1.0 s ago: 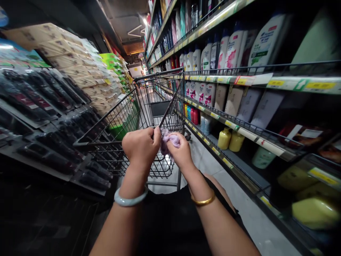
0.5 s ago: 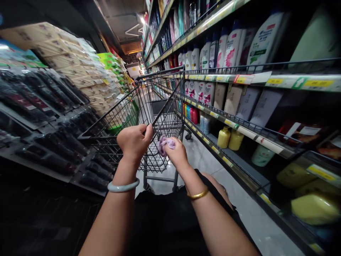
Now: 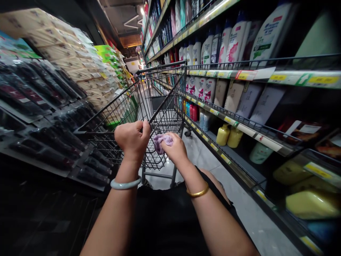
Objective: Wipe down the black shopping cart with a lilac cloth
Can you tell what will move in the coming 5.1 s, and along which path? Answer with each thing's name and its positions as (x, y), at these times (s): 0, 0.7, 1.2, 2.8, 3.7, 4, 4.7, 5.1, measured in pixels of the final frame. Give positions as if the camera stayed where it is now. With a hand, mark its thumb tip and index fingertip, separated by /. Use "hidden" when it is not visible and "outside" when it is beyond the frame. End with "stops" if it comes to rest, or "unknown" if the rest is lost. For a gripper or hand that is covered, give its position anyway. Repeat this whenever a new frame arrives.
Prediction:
black shopping cart: (143, 115) (145, 118) (146, 120) (148, 121) (138, 130) (137, 129) (138, 128) (139, 124)
lilac cloth: (162, 142) (158, 143) (163, 139) (153, 141) (149, 148) (142, 153) (147, 150) (152, 149)
left hand: (146, 121)/(141, 135) (133, 132)/(127, 150) (124, 140)/(117, 161) (119, 146)/(111, 169) (121, 147)/(113, 169) (121, 147)/(113, 169) (120, 144)/(112, 164) (119, 140)/(108, 159)
right hand: (161, 143)/(160, 139) (158, 143)/(157, 139) (159, 141)/(159, 137) (143, 149)/(151, 129) (145, 152)/(145, 144) (140, 156)/(140, 148) (142, 155)/(141, 148) (147, 153)/(147, 146)

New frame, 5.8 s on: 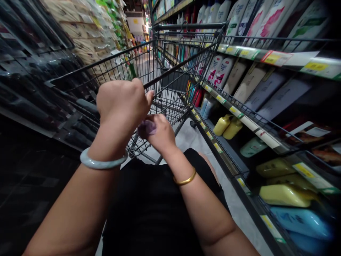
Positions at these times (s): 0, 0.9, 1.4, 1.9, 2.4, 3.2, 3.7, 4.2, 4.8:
black shopping cart: (151, 84) (148, 87) (148, 88) (145, 89) (146, 94) (147, 95) (151, 95) stops
lilac cloth: (147, 128) (150, 124) (143, 128) (143, 128) (143, 130) (132, 131) (129, 127) (145, 119) (154, 109)
left hand: (151, 96)/(140, 99) (132, 96)/(122, 103) (130, 93)/(118, 102) (118, 95)/(112, 105) (103, 98)/(95, 114) (102, 104)/(91, 119) (86, 104)/(76, 122) (78, 111)/(68, 125) (77, 103)/(89, 110)
right hand: (143, 129)/(145, 120) (147, 126)/(148, 118) (140, 131)/(142, 122) (141, 131)/(143, 123) (139, 133)/(140, 125) (132, 131)/(132, 122) (130, 130)/(131, 120) (143, 121)/(142, 112) (144, 114)/(143, 103)

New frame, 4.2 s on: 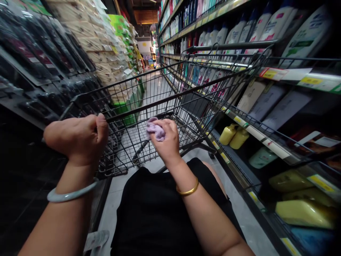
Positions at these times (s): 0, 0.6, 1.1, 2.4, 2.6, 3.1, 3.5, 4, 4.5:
black shopping cart: (160, 110) (160, 111) (163, 111) (163, 116) (162, 111) (167, 112) (163, 110) stops
lilac cloth: (156, 129) (165, 121) (160, 120) (199, 110) (171, 117) (194, 107) (174, 114) (168, 129) (168, 131)
left hand: (102, 124)/(94, 135) (106, 118)/(112, 123) (137, 112)/(136, 114) (115, 112)/(119, 120) (136, 103)/(142, 102) (165, 101)/(162, 107) (162, 100)/(162, 107) (160, 102)/(161, 106) (156, 98)/(155, 107)
right hand: (154, 131)/(154, 124) (157, 126)/(156, 116) (158, 119)/(158, 110) (192, 110)/(196, 103) (174, 118)/(173, 110) (194, 107)/(196, 100) (175, 114)/(174, 107) (169, 127)/(164, 119) (169, 132)/(164, 124)

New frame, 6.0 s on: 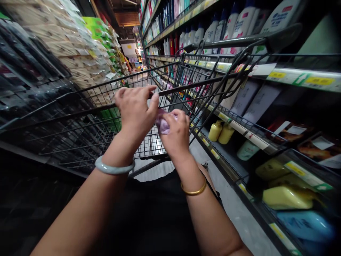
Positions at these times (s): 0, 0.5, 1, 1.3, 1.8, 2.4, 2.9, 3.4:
black shopping cart: (143, 110) (145, 111) (143, 111) (143, 113) (140, 109) (117, 120) (107, 123) (110, 126)
lilac cloth: (163, 122) (181, 113) (191, 111) (175, 122) (171, 127) (149, 128) hidden hidden
left hand: (155, 94)/(154, 94) (160, 93)/(153, 102) (158, 94)/(151, 101) (158, 92)/(152, 100) (154, 90)/(155, 94) (118, 96)/(123, 97) (123, 100)/(133, 117) (108, 101)/(126, 92)
right hand: (162, 124)/(159, 117) (180, 115)/(178, 107) (187, 113)/(187, 107) (175, 123)/(172, 118) (171, 129)/(168, 124) (150, 132)/(145, 130) (142, 141)/(141, 138) unknown

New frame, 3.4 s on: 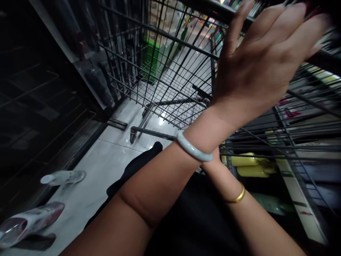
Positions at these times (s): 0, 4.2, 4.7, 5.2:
lilac cloth: hidden (258, 124) (285, 124) (274, 128)

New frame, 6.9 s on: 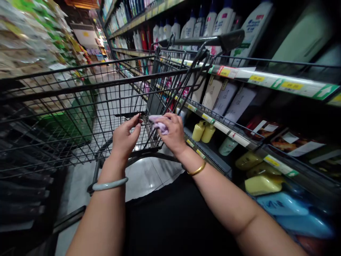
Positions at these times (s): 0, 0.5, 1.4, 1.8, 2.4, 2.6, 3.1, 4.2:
black shopping cart: (115, 117) (107, 117) (102, 119) (102, 118) (99, 115) (99, 113) (95, 113) (98, 113)
lilac cloth: (159, 124) (156, 128) (166, 122) (167, 124) (159, 130) (162, 125) (147, 135) (157, 127)
left hand: (140, 124)/(140, 115) (132, 126)/(131, 116) (146, 127)/(140, 112) (149, 125)/(145, 114) (146, 123)/(139, 111) (140, 120)/(136, 113) (123, 123)/(122, 119) (114, 119)/(124, 124)
right hand: (158, 129)/(154, 123) (158, 129)/(152, 125) (163, 125)/(161, 120) (162, 128)/(159, 122) (158, 132)/(155, 128) (159, 130)/(156, 124) (148, 138)/(142, 134) (151, 124)/(152, 120)

